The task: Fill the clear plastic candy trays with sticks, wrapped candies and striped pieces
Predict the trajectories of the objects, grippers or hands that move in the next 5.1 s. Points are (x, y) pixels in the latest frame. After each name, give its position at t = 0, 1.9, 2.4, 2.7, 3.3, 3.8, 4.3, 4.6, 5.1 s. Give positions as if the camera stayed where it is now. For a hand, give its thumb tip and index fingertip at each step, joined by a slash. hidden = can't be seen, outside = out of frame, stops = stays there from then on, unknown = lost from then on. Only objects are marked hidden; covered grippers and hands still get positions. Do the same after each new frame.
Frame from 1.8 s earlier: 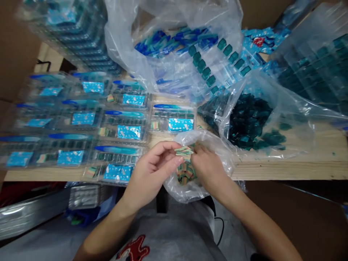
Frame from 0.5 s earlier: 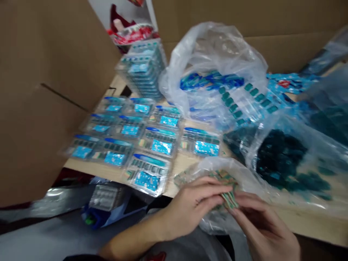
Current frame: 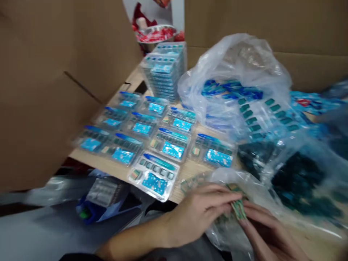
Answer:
stack of green and tan striped pieces: (239, 210) (129, 124) (128, 125) (127, 126) stops
stack of green and tan striped pieces: hidden hidden hidden hidden hidden (245, 213) (238, 207) (234, 203) (227, 198)
left hand: (234, 208)/(246, 197) (125, 122)/(127, 125) (123, 123)/(125, 124) (122, 122)/(123, 124) (160, 149)/(166, 147) (233, 213)/(245, 207) (227, 209)/(237, 201) (213, 200)/(228, 200) (216, 200)/(229, 201)

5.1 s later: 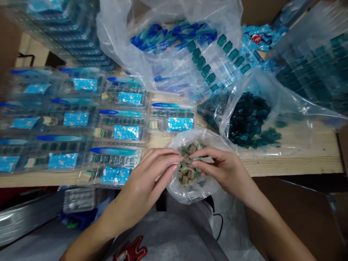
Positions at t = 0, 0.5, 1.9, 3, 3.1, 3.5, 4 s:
stack of green and tan striped pieces: (186, 159) (209, 161) (201, 157) (196, 154) (188, 151) (182, 154) (199, 167)
left hand: (173, 166)/(186, 162) (196, 171)/(201, 166) (193, 162)/(200, 151) (191, 162)/(193, 140) (184, 155)/(179, 136) (178, 157)/(173, 138) (193, 168)/(199, 160)
right hand: (190, 163)/(187, 161) (204, 163)/(201, 149) (210, 166)/(211, 157) (206, 158)/(206, 154) (196, 159)/(190, 162) (190, 164)/(185, 169) (203, 164)/(201, 158)

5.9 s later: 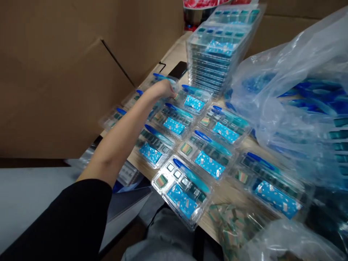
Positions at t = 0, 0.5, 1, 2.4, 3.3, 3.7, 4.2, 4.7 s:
stack of green and tan striped pieces: (175, 94) hidden hidden (234, 152) stops

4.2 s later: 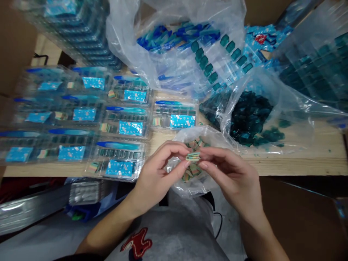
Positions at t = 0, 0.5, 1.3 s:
stack of green and tan striped pieces: (193, 156) (175, 148) (197, 167)
left hand: (187, 161)/(191, 155) (174, 153)/(170, 148) (187, 171)/(194, 168)
right hand: (198, 160)/(197, 153) (182, 161)/(180, 165) (211, 164)/(207, 166)

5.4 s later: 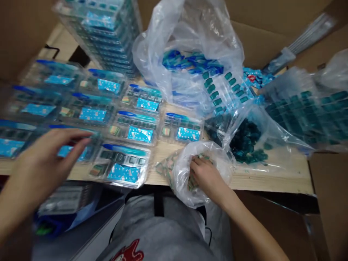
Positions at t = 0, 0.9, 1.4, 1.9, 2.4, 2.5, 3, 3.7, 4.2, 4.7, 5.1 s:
left hand: (89, 142)/(92, 138) (201, 178)/(209, 171) (205, 176)/(217, 175) (207, 177)/(214, 174) (206, 174)/(214, 169) (209, 174)/(214, 172) (209, 175)/(218, 176) (209, 177)/(217, 174) (206, 176)/(219, 177) (204, 175)/(216, 178) (209, 181)/(220, 185)
right hand: (192, 169)/(187, 168) (214, 178)/(217, 173) (218, 178)/(226, 176) (218, 180)/(225, 181) (217, 179)/(223, 176) (222, 177)/(228, 173) (220, 171)/(224, 170) (216, 175)/(220, 165) (217, 182)/(221, 170) (215, 179)/(219, 170) (215, 177)/(219, 171)

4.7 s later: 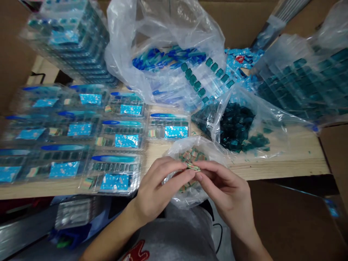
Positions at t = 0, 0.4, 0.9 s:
stack of green and tan striped pieces: (193, 167) (191, 167) (198, 178)
left hand: (183, 172)/(194, 174) (184, 179)/(197, 182) (187, 177)/(200, 169)
right hand: (196, 175)/(195, 165) (196, 173)/(194, 166) (192, 182)/(201, 176)

